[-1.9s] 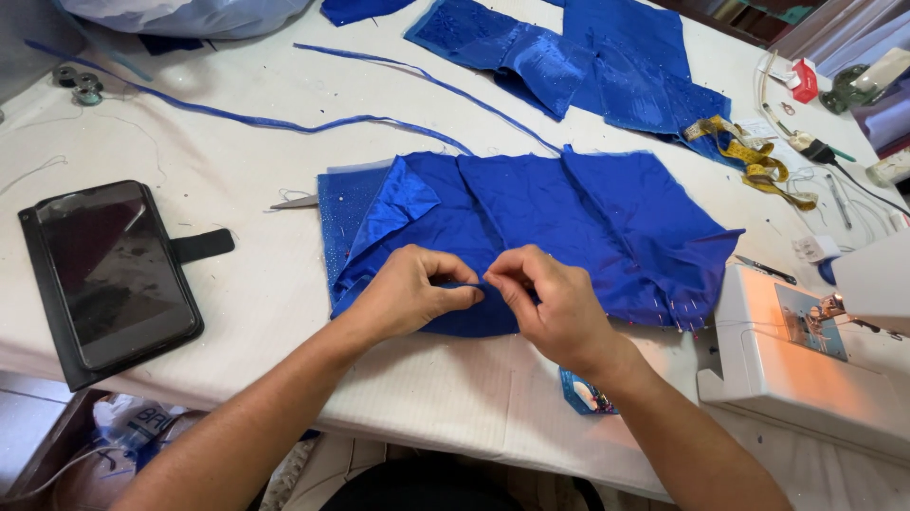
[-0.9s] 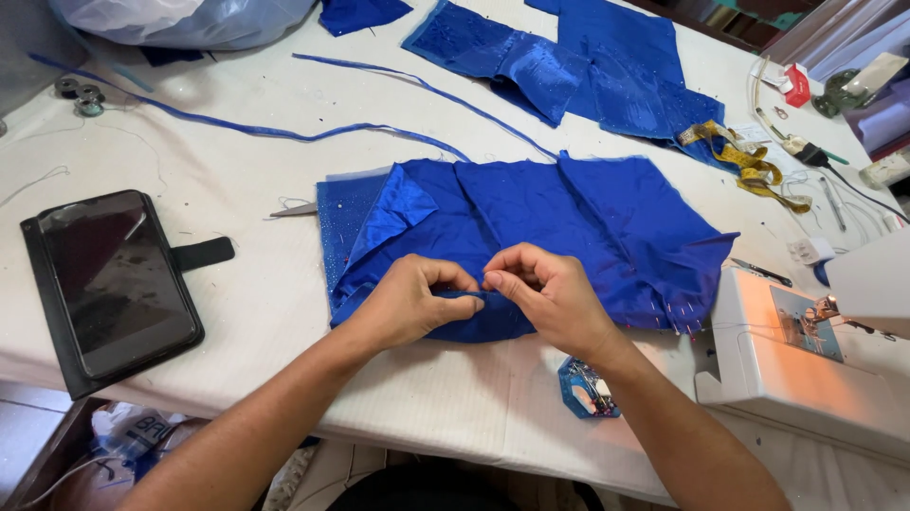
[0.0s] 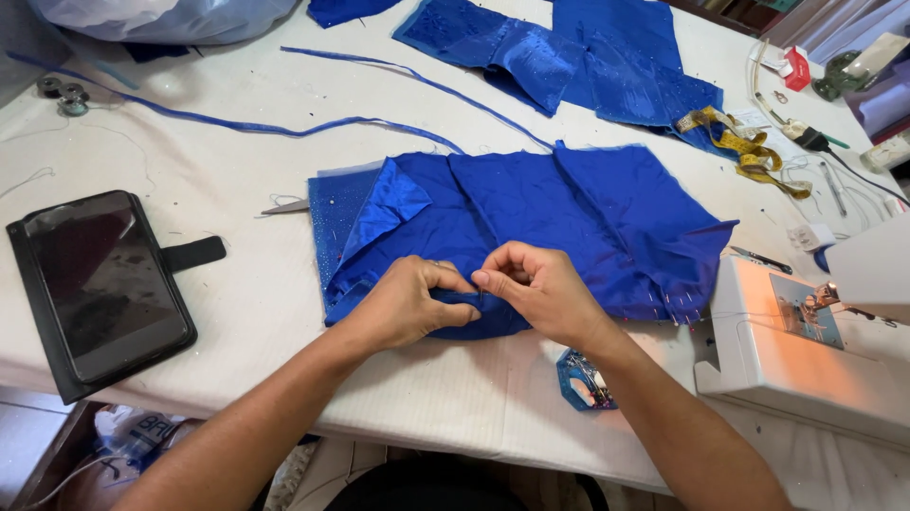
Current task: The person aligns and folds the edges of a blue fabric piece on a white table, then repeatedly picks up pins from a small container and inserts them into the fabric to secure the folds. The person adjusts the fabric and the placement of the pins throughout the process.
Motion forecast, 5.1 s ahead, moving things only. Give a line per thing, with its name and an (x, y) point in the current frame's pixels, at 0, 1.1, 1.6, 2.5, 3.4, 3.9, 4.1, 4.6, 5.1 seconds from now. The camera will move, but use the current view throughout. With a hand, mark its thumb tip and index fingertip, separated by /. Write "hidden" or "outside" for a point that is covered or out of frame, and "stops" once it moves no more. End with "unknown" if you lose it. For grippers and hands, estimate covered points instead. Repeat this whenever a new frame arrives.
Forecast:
ball-head sewing pin: hidden hidden hidden hidden (597, 354) (514, 338) (514, 300) (432, 268) (437, 275)
left hand: (469, 315)/(480, 305) (432, 314)/(442, 295) (438, 302)/(449, 290) (440, 299)/(440, 283) (441, 296)/(443, 282) (445, 291)/(438, 295) (437, 293)/(439, 287) stops
right hand: (479, 275)/(480, 278) (459, 303)/(458, 296) (461, 295)/(462, 291) (592, 364)/(592, 361) (608, 351)/(615, 356) (527, 372)/(508, 360) (508, 312)/(496, 303) (437, 264)/(434, 253) (444, 267)/(440, 260)

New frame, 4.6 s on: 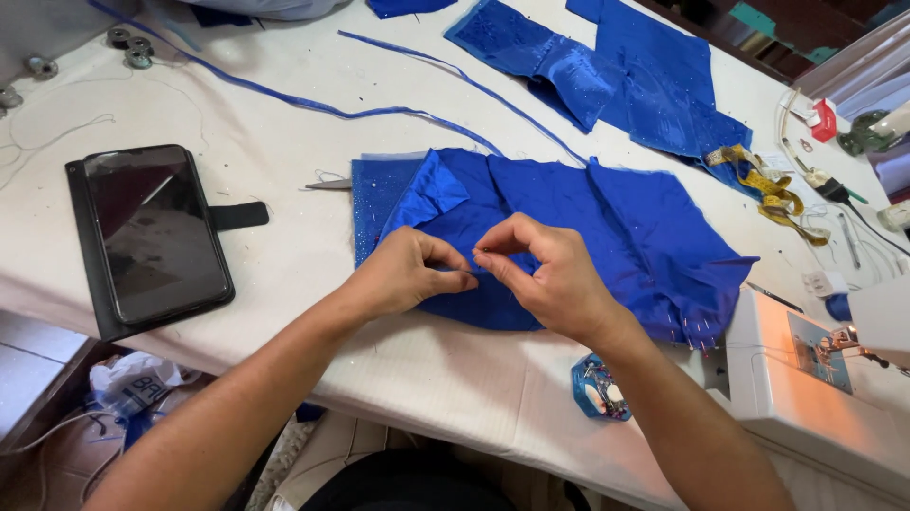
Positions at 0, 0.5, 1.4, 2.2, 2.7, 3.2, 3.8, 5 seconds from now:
left hand: (470, 284)/(471, 276) (470, 284)/(473, 277) (475, 282)/(476, 279) (474, 286)/(470, 281) (476, 287)/(472, 281) (460, 295)/(464, 277) (452, 301)/(456, 280) (422, 301)/(420, 279)
right hand: (480, 257)/(479, 246) (485, 261)/(481, 253) (483, 253)/(480, 254) (477, 306)/(471, 257) (478, 304)/(470, 265) (478, 293)/(470, 266) (481, 290)/(473, 272) (460, 304)/(458, 287)

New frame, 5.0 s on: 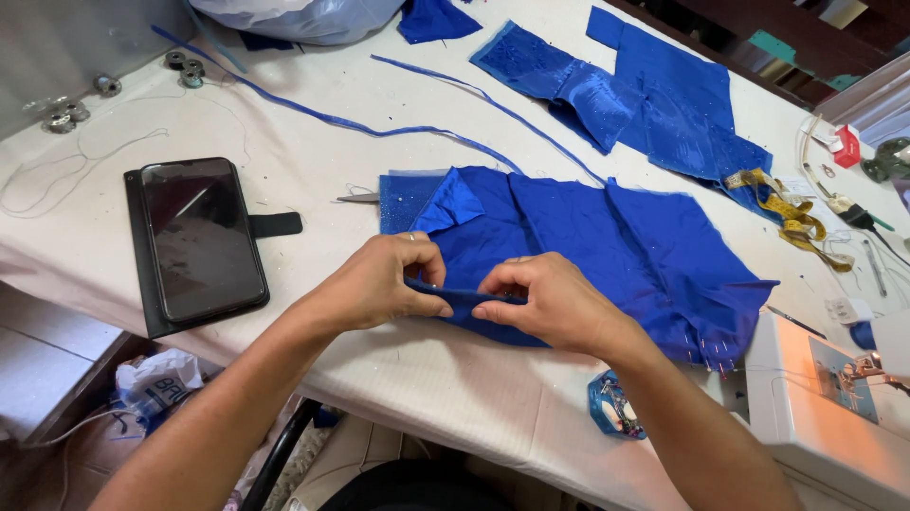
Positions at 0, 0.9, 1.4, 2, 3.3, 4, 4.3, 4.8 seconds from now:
ball-head sewing pin: hidden hidden hidden (506, 280) (471, 273) (471, 270) (474, 280) (467, 280)
left hand: (443, 310)/(442, 289) (454, 307)/(463, 273) (463, 304)/(471, 289) (462, 297)/(468, 284) (460, 288)/(464, 279) (464, 290)/(465, 282) stops
right hand: (480, 314)/(479, 298) (481, 304)/(482, 297) (483, 306)/(480, 296) (509, 281)/(501, 280) (477, 263)/(477, 266) (477, 266)/(478, 267) (478, 263)/(476, 270) (473, 276)/(470, 283)

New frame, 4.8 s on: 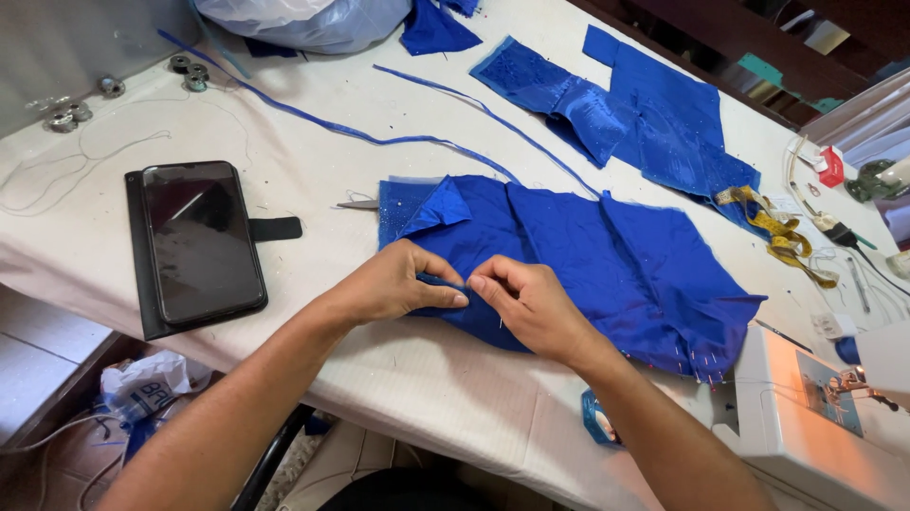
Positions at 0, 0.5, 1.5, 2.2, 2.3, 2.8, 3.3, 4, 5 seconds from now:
ball-head sewing pin: (466, 287) (438, 276) hidden hidden hidden (438, 276) (431, 276) stops
left hand: (461, 303)/(468, 292) (422, 299)/(435, 272) (430, 295)/(435, 267) (434, 289)/(438, 270) (433, 290)/(438, 271) (431, 288)/(434, 274) (431, 286)/(432, 274) (428, 283)/(431, 270) (432, 279)/(433, 265)
right hand: (473, 283)/(470, 290) (453, 308)/(460, 296) (442, 289)/(446, 283) (440, 284)/(440, 283) (440, 284)/(439, 284) (449, 269)/(442, 264) (438, 277)/(431, 273) (441, 267)/(436, 273) (435, 271)/(442, 269)

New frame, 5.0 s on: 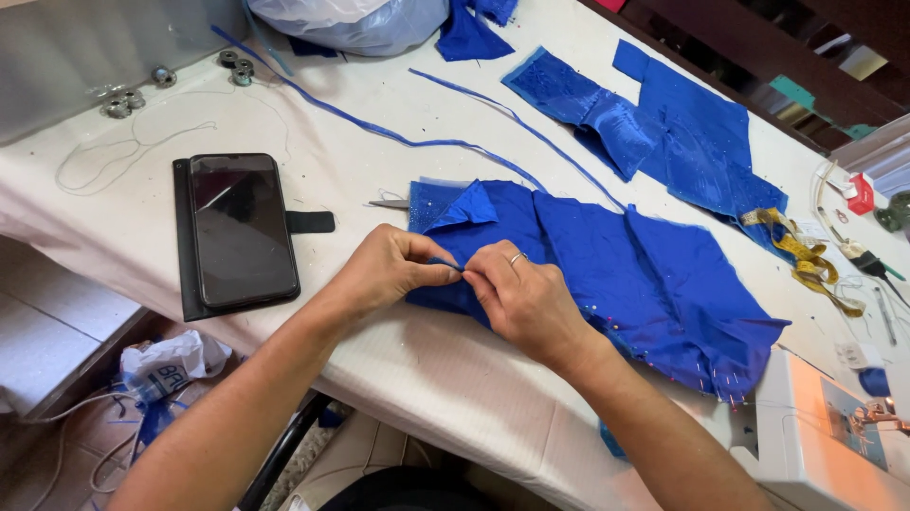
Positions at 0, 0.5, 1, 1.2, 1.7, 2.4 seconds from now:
ball-head sewing pin: (461, 271) (471, 268) (467, 274) (456, 289) (472, 270) (472, 270)
left hand: (463, 280)/(464, 267) (460, 282)/(463, 269) (452, 284)/(458, 248) (452, 280)/(456, 245) (445, 287)/(452, 257) (450, 268)/(451, 262)
right hand: (467, 272)/(474, 271) (477, 249)/(477, 258) (474, 256)/(472, 271) (468, 265)/(464, 274) (464, 288)/(471, 278) (462, 274)/(470, 272)

